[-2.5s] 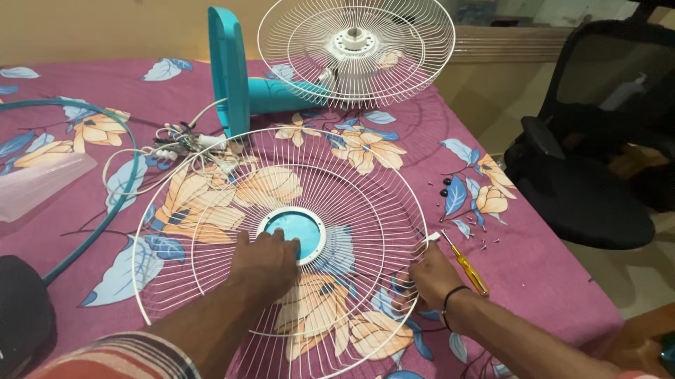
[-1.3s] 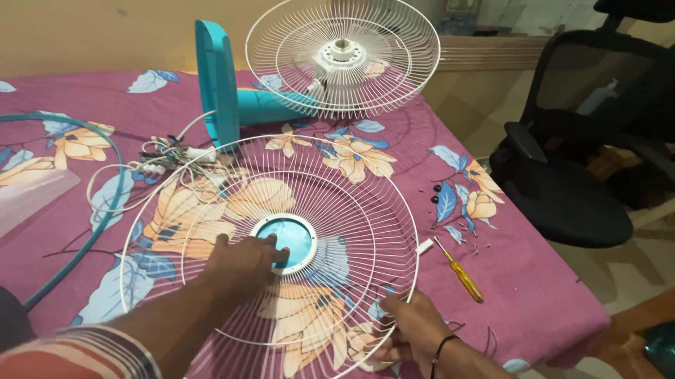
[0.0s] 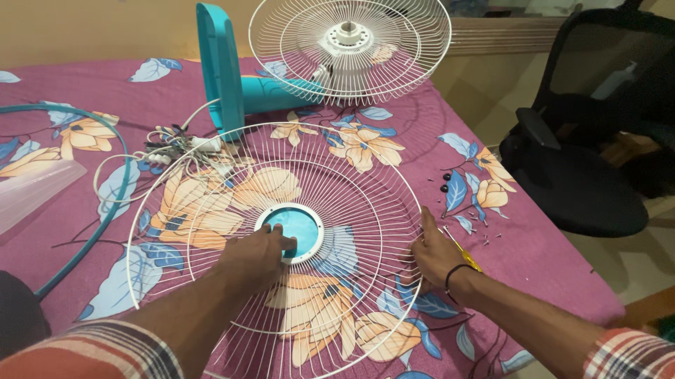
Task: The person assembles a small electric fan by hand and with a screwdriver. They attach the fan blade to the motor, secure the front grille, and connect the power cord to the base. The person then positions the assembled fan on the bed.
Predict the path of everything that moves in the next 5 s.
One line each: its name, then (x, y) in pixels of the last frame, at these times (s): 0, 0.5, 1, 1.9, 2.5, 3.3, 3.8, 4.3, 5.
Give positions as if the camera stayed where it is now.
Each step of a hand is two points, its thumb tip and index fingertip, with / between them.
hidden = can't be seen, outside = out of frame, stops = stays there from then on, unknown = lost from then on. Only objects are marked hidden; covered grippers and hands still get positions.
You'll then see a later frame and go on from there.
white wire front grille with teal center cap: (289, 234) (293, 233) (315, 236) (315, 236) (315, 236) (293, 239) (284, 235) stops
small metal screw: hidden hidden hidden hidden (470, 229) (378, 186) (325, 221) (313, 230) (315, 230)
left hand: (284, 261)/(290, 237) (296, 228)/(292, 208) (442, 186)/(437, 173) (444, 203)/(427, 185) (418, 202)/(407, 184) (306, 255)/(293, 235) (301, 270)/(313, 242) (307, 275)/(300, 247) (308, 276)/(299, 250)
right hand: (414, 245)/(426, 208) (447, 226)/(451, 203) (517, 230)/(507, 223) (474, 246)/(468, 242) (476, 232)/(476, 228) (381, 188)/(377, 183) (330, 221)/(326, 218) (319, 230)/(316, 226) (323, 229)/(317, 229)

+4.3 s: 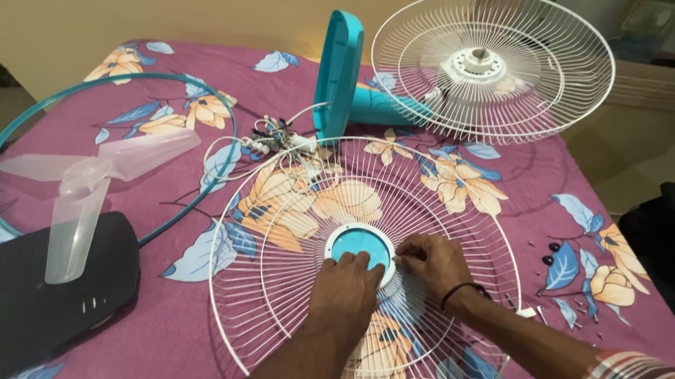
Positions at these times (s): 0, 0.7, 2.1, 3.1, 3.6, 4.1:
right hand: (401, 260)/(398, 253) (404, 259)/(398, 257) (396, 256)/(402, 256) (398, 253)/(397, 252) (392, 250)/(398, 248) (392, 243)/(405, 259)

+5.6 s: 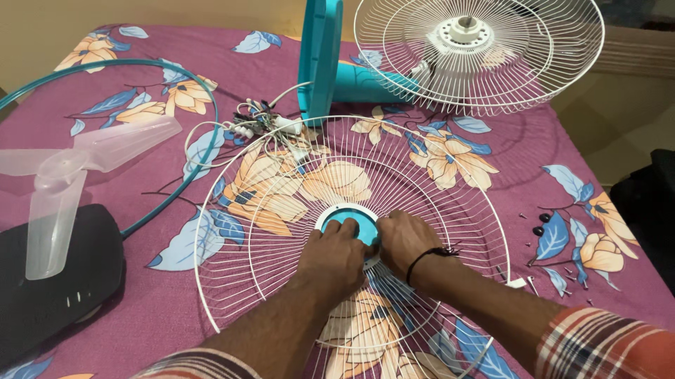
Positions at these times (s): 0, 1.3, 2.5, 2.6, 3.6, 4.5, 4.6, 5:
white wire front grille with teal center cap: (349, 234) (351, 233) (364, 244) stops
small metal screw: hidden hidden hidden hidden (580, 255) (466, 247) (459, 255) (435, 258)
left hand: (365, 278)/(370, 253) (362, 271)/(372, 257) (553, 266)/(548, 229) (555, 272)/(553, 236) (471, 287)/(454, 252) (301, 323)/(292, 280) (296, 326)/(289, 279) (318, 305)/(312, 275)
right hand: (378, 240)/(387, 237) (390, 243)/(392, 233) (646, 281)/(639, 285) (625, 280)/(617, 280) (587, 258)/(585, 250) (472, 251)/(467, 247) (464, 259)/(459, 256) (441, 263)/(438, 257)

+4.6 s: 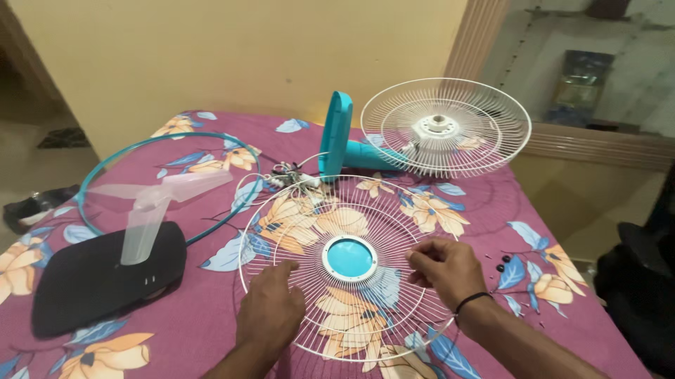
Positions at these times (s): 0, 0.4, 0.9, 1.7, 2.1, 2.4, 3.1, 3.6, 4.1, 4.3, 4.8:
white wire front grille with teal center cap: (349, 258) (349, 258) (349, 258) (343, 247) stops
small metal screw: (408, 255) (392, 256) (368, 253) (334, 267) (330, 267) (327, 264) (326, 269) (326, 264) (328, 267) (329, 269) (326, 262)
left hand: (293, 294)/(292, 266) (310, 291)/(308, 274) (304, 274)/(313, 254) (316, 269)/(328, 256) (313, 272)/(326, 256) (314, 272)/(327, 257) (309, 274)/(326, 258) (307, 275)/(328, 258) (307, 276)/(327, 257) (307, 277)/(328, 257) (307, 271)/(328, 258)
right hand: (410, 256)/(409, 257) (395, 259)/(394, 257) (370, 257)/(371, 254) (337, 270)/(336, 266) (331, 271)/(332, 268) (331, 267)/(332, 267) (328, 271)/(338, 274) (331, 264)/(332, 266) (327, 270)/(335, 270) (334, 267)/(341, 269) (330, 264)/(330, 264)

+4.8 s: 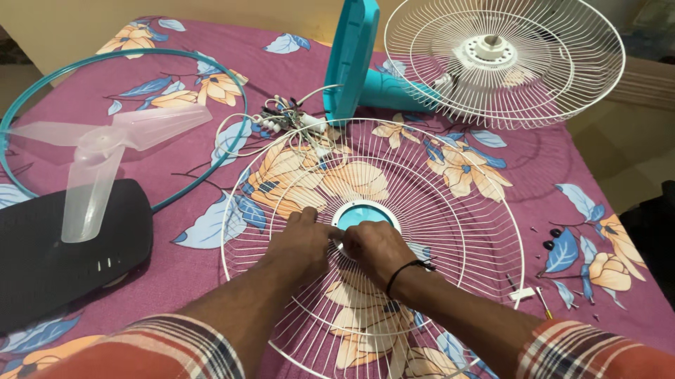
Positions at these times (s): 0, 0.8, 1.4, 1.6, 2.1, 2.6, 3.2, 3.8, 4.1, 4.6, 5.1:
left hand: (318, 258)/(343, 238) (315, 269)/(342, 236) (320, 273)/(339, 231) (321, 272)/(338, 231) (316, 254)/(337, 232) (372, 275)/(366, 229) (371, 296)/(361, 248) (449, 248)/(442, 206) (523, 240)/(502, 191) (462, 240)/(433, 207) (384, 262)/(345, 236)
right hand: (347, 248)/(347, 247) (351, 250)/(350, 242) (345, 246)/(343, 240) (342, 246)/(342, 237) (434, 227)/(434, 227) (546, 235)/(540, 242) (616, 294)/(606, 299) (646, 330)/(637, 326) (617, 297)/(611, 293) (539, 264)/(536, 260) (522, 249)/(522, 252)

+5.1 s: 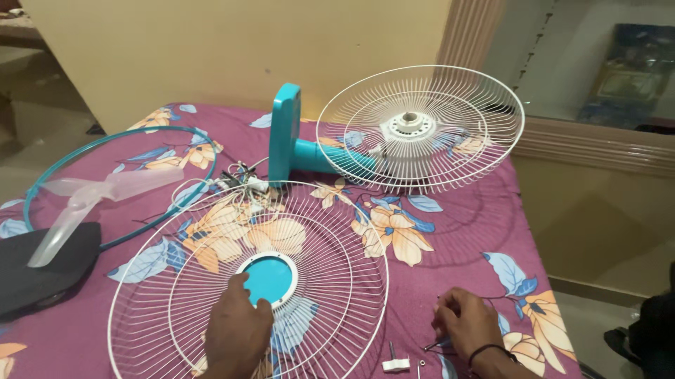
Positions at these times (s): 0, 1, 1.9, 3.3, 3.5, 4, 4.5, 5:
small metal screw: (436, 311) (327, 233) (302, 260) stops
left hand: (264, 301)/(242, 275) (282, 311)/(272, 275) (266, 317)/(273, 277) (262, 313)/(277, 272) stops
right hand: (438, 309)/(441, 313) (329, 233)/(330, 234) (303, 262)/(306, 258) (306, 256)/(305, 255) (306, 258)/(304, 256) (302, 256)/(303, 258) (295, 257)/(304, 260) (301, 255)/(301, 256)

